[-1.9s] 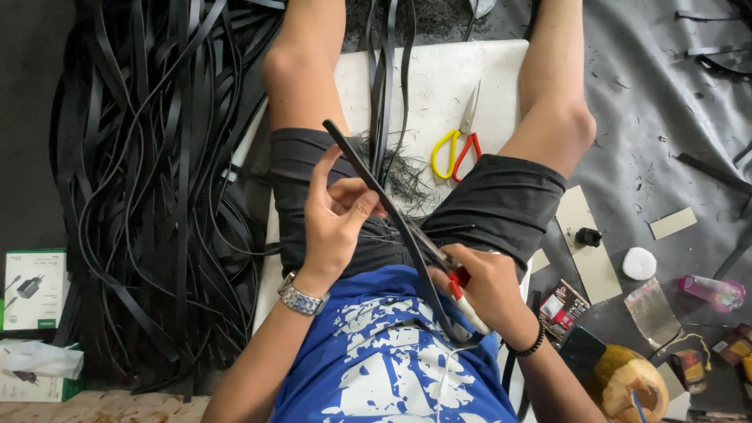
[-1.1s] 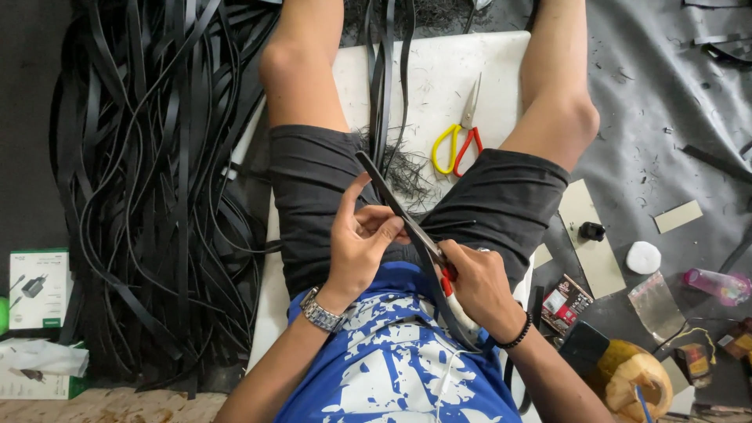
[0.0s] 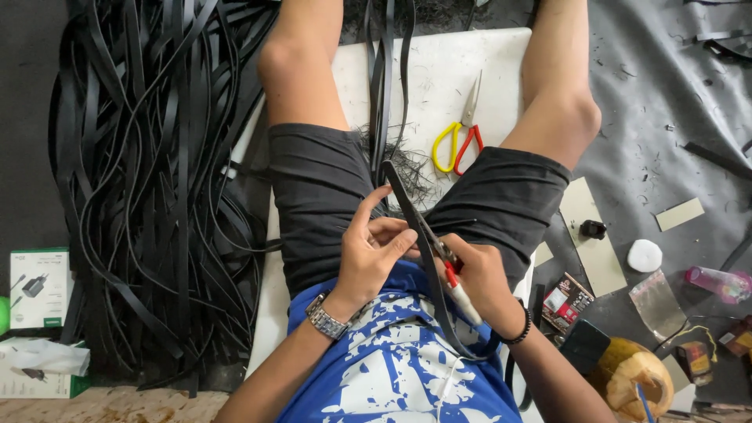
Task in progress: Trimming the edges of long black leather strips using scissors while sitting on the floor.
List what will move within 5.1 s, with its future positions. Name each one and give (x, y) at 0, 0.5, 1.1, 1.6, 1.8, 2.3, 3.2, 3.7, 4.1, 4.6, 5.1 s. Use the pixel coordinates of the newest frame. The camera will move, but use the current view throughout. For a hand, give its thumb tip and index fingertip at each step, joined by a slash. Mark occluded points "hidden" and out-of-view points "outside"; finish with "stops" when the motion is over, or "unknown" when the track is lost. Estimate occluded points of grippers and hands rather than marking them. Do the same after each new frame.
red and white handled scissors: (448, 263) (454, 263) (452, 277) (441, 268) (441, 264) (461, 251) (492, 232) (492, 232) (492, 232) (487, 225) (487, 246)
long black leather strip: (431, 270) (435, 276) (429, 277) (436, 294) (439, 297) (437, 301) (406, 194) (492, 262) (388, 114) (367, 111) (368, 114)
left hand: (413, 234)/(388, 186) (411, 232)/(397, 195) (375, 201)/(359, 175) (395, 218)/(381, 198) (397, 221)/(383, 200) (405, 229)/(393, 207) (275, 130)/(263, 109) (238, 281)/(270, 263) (299, 247)/(309, 233) (385, 217)/(381, 204) (391, 222)/(381, 189)
right hand: (435, 259)/(442, 259) (428, 255)/(432, 265) (436, 272)/(440, 263) (438, 262)/(438, 260) (440, 258)/(441, 258) (449, 248)/(459, 241) (505, 271)/(515, 251) (592, 353)/(585, 323) (534, 272)/(539, 254) (492, 234)/(515, 214) (472, 262)/(486, 221)

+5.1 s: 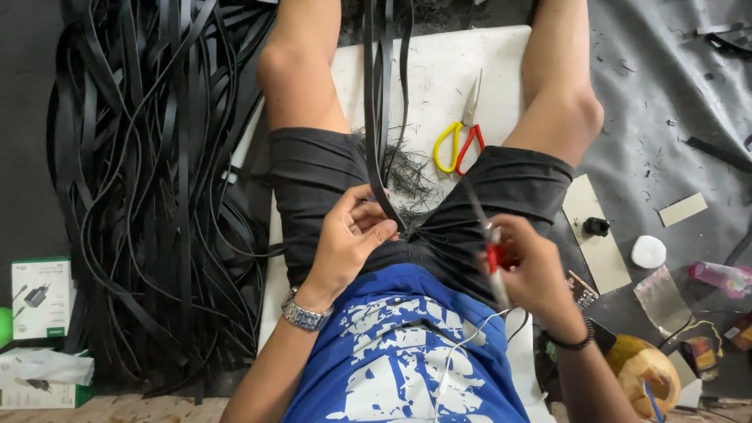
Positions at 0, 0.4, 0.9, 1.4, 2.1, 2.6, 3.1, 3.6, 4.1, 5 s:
red and white handled scissors: (491, 247) (441, 276) (442, 278) (452, 289) (450, 287) (451, 286) (463, 268) (467, 287) (457, 284) (455, 284)
long black leather strip: (370, 118) (375, 126) (376, 127) (373, 138) (376, 147) (386, 151) (393, 151) (371, 156) (381, 165) (387, 179)
left hand: (395, 224)/(384, 192) (405, 241)/(388, 202) (410, 246)/(395, 206) (392, 217)/(385, 187) (403, 226)/(392, 200) (413, 238)/(404, 207) (421, 238)/(417, 210) (388, 205)/(386, 179) (411, 233)/(404, 211) (417, 247)/(394, 197)
right hand: (477, 263)/(490, 222) (415, 286)/(429, 248) (423, 278)/(432, 254) (430, 285)/(435, 267) (429, 283)/(439, 267) (427, 286)/(434, 267) (441, 267)/(444, 266) (443, 279)/(445, 266) (439, 282)/(442, 273) (444, 278)/(449, 278)

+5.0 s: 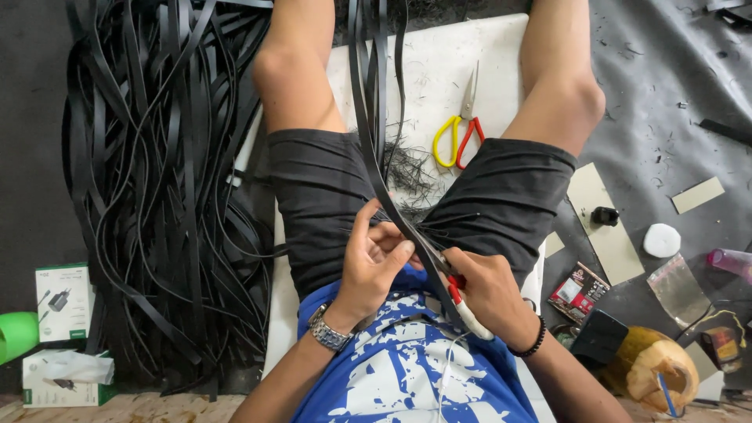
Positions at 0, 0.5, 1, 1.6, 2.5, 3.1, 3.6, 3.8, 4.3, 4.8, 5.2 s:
red and white handled scissors: (450, 281) (468, 275) (462, 285) (451, 281) (465, 265) (468, 290) (451, 281) (448, 277) (462, 257) (479, 276) (452, 285)
long black leather strip: (376, 179) (389, 186) (369, 183) (372, 189) (397, 197) (379, 205) (382, 210) (389, 212) (385, 211) (392, 213) (388, 218)
left hand: (409, 246)/(385, 196) (403, 223)/(386, 179) (390, 220)/(364, 179) (399, 231)/(376, 189) (417, 244)/(399, 203) (390, 220)/(373, 195) (396, 230)/(383, 209) (407, 238)/(392, 211) (383, 219)/(364, 189) (391, 219)/(386, 197) (392, 228)/(380, 209)
right hand: (437, 276)/(442, 275) (443, 272)/(450, 279) (443, 280)/(447, 268) (443, 272)/(446, 271) (439, 262)/(448, 267) (451, 292)/(462, 281) (439, 274)/(449, 276) (437, 271)/(449, 272) (436, 253)/(442, 252) (451, 276)/(463, 291) (435, 280)/(444, 268)

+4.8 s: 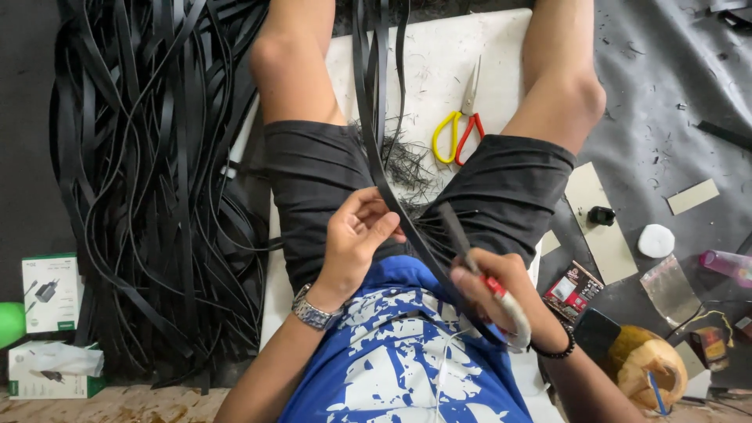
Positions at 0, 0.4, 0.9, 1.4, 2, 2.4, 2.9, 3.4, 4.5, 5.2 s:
red and white handled scissors: (482, 276) (454, 284) (450, 280) (449, 273) (458, 277) (462, 283) (445, 275) (444, 272) (472, 280) (448, 274)
left hand: (394, 216)/(389, 192) (394, 225)/(383, 205) (398, 229)/(379, 188) (412, 239)/(387, 193) (387, 218)/(370, 181) (377, 212)/(355, 175) (393, 229)/(372, 190) (408, 240)/(386, 196) (372, 204)/(350, 168) (395, 229)/(372, 189)
right hand: (453, 275)/(465, 290) (437, 278)/(446, 266) (444, 271)/(445, 262) (442, 269)/(449, 264) (434, 270)/(443, 276) (447, 284)/(453, 268) (437, 268)/(441, 263) (432, 268)/(440, 262) (449, 277)/(460, 265) (440, 266)/(442, 263)

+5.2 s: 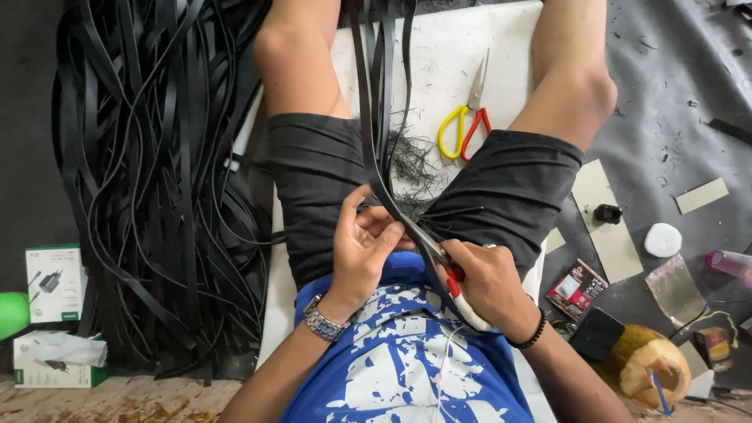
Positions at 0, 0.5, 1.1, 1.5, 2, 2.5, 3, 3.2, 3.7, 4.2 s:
red and white handled scissors: (450, 273) (448, 270) (461, 271) (480, 268) (448, 273) (447, 275) (447, 271) (465, 260) (470, 263) (452, 274)
long black leather strip: (398, 217) (405, 220) (409, 219) (396, 220) (403, 221) (404, 227) (414, 232) (418, 236) (407, 236) (419, 242)
left hand: (398, 226)/(374, 186) (412, 237)/(386, 191) (410, 235)/(392, 188) (372, 195)/(357, 163) (394, 220)/(378, 190) (396, 225)/(378, 189) (407, 232)/(390, 196) (406, 233)/(391, 197) (372, 195)/(363, 170) (398, 218)/(386, 200)
right hand: (442, 264)/(445, 261) (447, 261)/(448, 259) (435, 264)/(442, 271) (455, 268)/(471, 272) (430, 266)/(440, 261) (433, 267)/(447, 264) (437, 262)/(447, 261) (442, 253)/(443, 262) (451, 261)/(451, 258) (446, 271)/(452, 267)

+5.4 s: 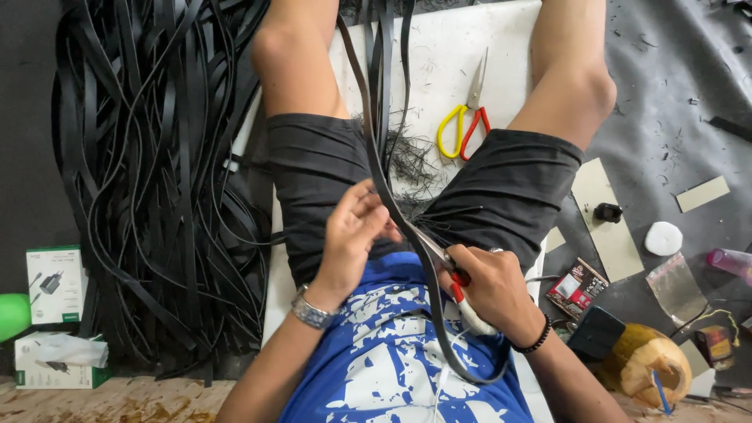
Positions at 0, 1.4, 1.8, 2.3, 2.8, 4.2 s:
long black leather strip: (421, 249) (430, 252) (431, 255) (434, 257) (433, 260) (434, 269)
left hand: (384, 209)/(379, 183) (408, 231)/(392, 207) (411, 235)/(395, 208) (421, 244)/(409, 213) (398, 216)/(392, 201) (420, 235)/(412, 197)

